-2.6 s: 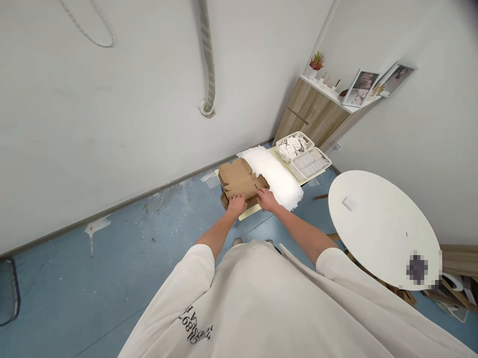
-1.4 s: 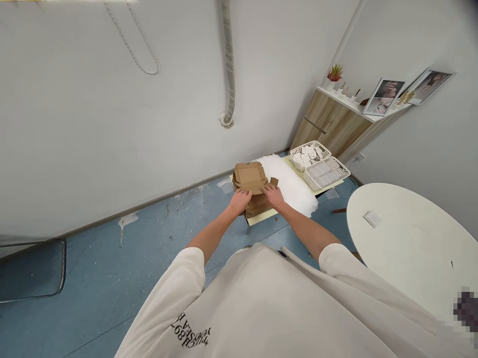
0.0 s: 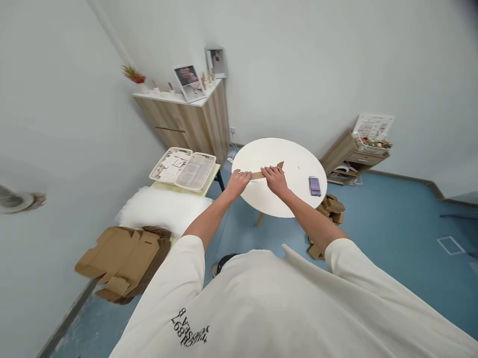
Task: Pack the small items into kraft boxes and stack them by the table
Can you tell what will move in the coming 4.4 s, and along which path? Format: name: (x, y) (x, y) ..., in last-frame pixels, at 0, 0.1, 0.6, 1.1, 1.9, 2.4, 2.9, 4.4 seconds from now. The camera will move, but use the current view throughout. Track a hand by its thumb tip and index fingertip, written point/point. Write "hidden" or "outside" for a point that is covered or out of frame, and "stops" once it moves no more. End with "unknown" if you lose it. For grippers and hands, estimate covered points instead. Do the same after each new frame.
kraft cardboard mailer box: (257, 175) (268, 174) (282, 171) (281, 170) (280, 180) stops
left hand: (244, 179)/(251, 175) (255, 176)/(262, 174) (271, 175)/(276, 176) (273, 180)/(276, 180) (272, 195)/(274, 186) (274, 189)/(274, 187) (278, 189)/(278, 189) (277, 190)/(280, 187)
right hand: (268, 178)/(260, 168) (279, 177)/(272, 167) (293, 180)/(287, 172) (292, 182)/(287, 178) (287, 196)/(286, 191) (287, 191)/(287, 192) (292, 175)/(292, 176) (284, 189)/(283, 178)

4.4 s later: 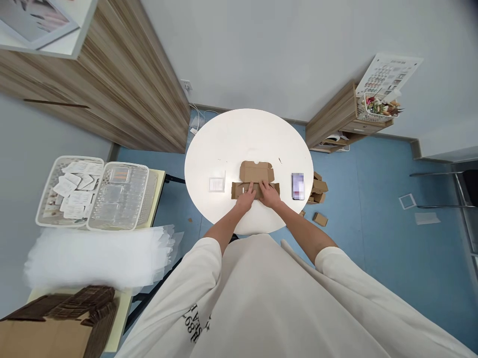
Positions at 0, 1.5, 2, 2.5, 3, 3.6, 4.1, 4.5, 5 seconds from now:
left hand: (250, 202)/(255, 195) (250, 197)/(248, 182) (244, 197)/(245, 196) (249, 200)/(250, 184) stops
right hand: (260, 199)/(259, 182) (259, 200)/(260, 182) (259, 200)/(260, 181) (259, 200)/(260, 182) (276, 198)/(276, 186) (273, 195)/(271, 187) (269, 193)/(269, 192) (268, 192)/(269, 194) (263, 197)/(267, 185)

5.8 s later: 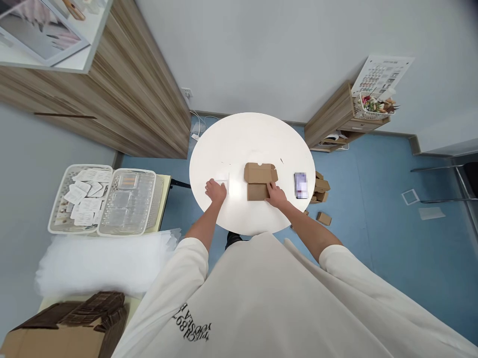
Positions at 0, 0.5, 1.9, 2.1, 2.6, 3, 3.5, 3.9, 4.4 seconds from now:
kraft cardboard mailer box: (259, 182) (260, 181) (262, 179) (261, 179) (262, 180) (261, 184) (259, 199) stops
clear plastic case with white contents: (221, 186) (222, 187) (260, 192) (260, 192) (260, 192) (260, 192) (259, 205) hidden hidden
left hand: (223, 185)/(216, 181) (222, 189)/(217, 188) (247, 181)/(245, 176) (245, 178)/(244, 177) (245, 171)/(248, 178) (242, 168)/(248, 178) (246, 191)/(246, 190) (249, 197)/(249, 195) (248, 210)/(243, 204)
right hand: (267, 199)/(266, 184) (267, 199)/(266, 184) (268, 196)/(270, 183) (275, 185)/(279, 178) (281, 174)/(274, 180) (286, 173)/(274, 178) (276, 190)/(272, 188) (273, 195)/(270, 192) (270, 207)/(274, 201)

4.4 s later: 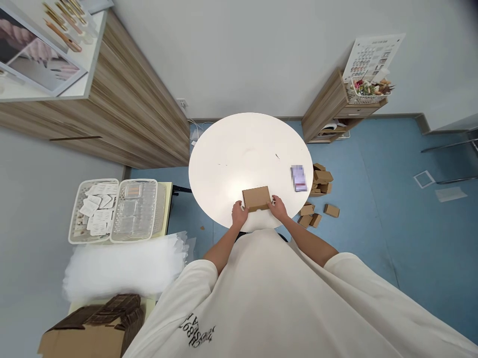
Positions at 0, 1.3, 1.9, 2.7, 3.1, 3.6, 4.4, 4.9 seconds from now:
kraft cardboard mailer box: (256, 198) (255, 182) (254, 183) (255, 183) (255, 183) (255, 184) (252, 190) (249, 197)
left hand: (248, 208)/(242, 202) (242, 188)/(242, 182) (242, 186)/(243, 178) (241, 186)/(244, 179) (242, 193)/(244, 180) (244, 192)/(243, 179) (243, 211)/(243, 196) (238, 219)/(241, 203)
right hand: (269, 202)/(272, 196) (269, 186)/(267, 179) (269, 185)/(266, 177) (270, 185)/(266, 177) (268, 191)/(266, 179) (264, 190)/(268, 177) (265, 203)/(263, 194) (262, 209)/(261, 200)

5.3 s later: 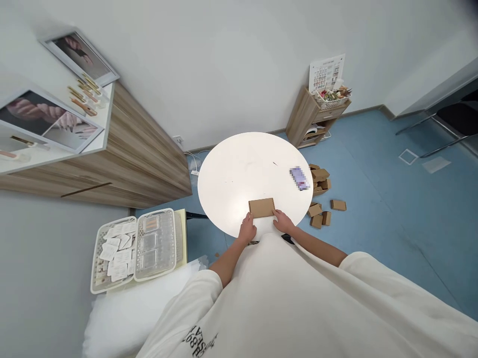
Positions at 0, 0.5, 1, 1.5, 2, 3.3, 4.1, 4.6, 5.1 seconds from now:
kraft cardboard mailer box: (261, 208) (271, 202) (314, 175) (334, 156) (322, 154) hidden hidden hidden hidden
left hand: (254, 227)/(253, 214) (265, 217)/(262, 207) (308, 191)/(305, 182) (324, 167)/(320, 159) (317, 174)/(316, 167) (251, 215)/(246, 206) (221, 247)/(217, 239) (169, 265)/(165, 257) (152, 264)/(147, 261)
right hand: (275, 221)/(272, 211) (281, 212)/(278, 202) (324, 184)/(324, 174) (342, 169)/(341, 163) (333, 178)/(330, 174) (267, 205)/(263, 201) (238, 230)/(232, 226) (191, 251)/(187, 247) (167, 264)/(162, 260)

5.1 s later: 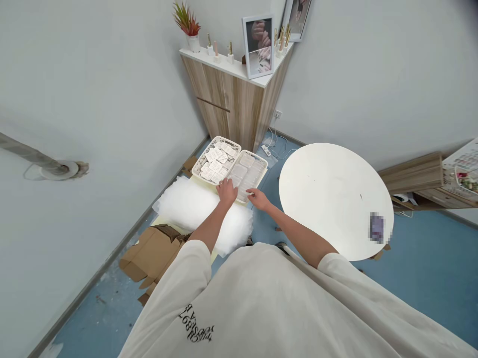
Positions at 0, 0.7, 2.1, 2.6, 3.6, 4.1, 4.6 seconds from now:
small clear plastic case: hidden (252, 187) (331, 215) stops
left hand: (237, 187)/(234, 182) (257, 187)/(251, 179) (330, 225)/(328, 214) (331, 224)/(329, 215) (331, 213)/(327, 212) (332, 213)/(332, 216) unknown
right hand: (249, 196)/(245, 191) (261, 189)/(258, 187) (337, 224)/(334, 218) (339, 225)/(337, 219) (342, 218)/(337, 217) (342, 218)/(336, 216) (338, 223)/(332, 220)

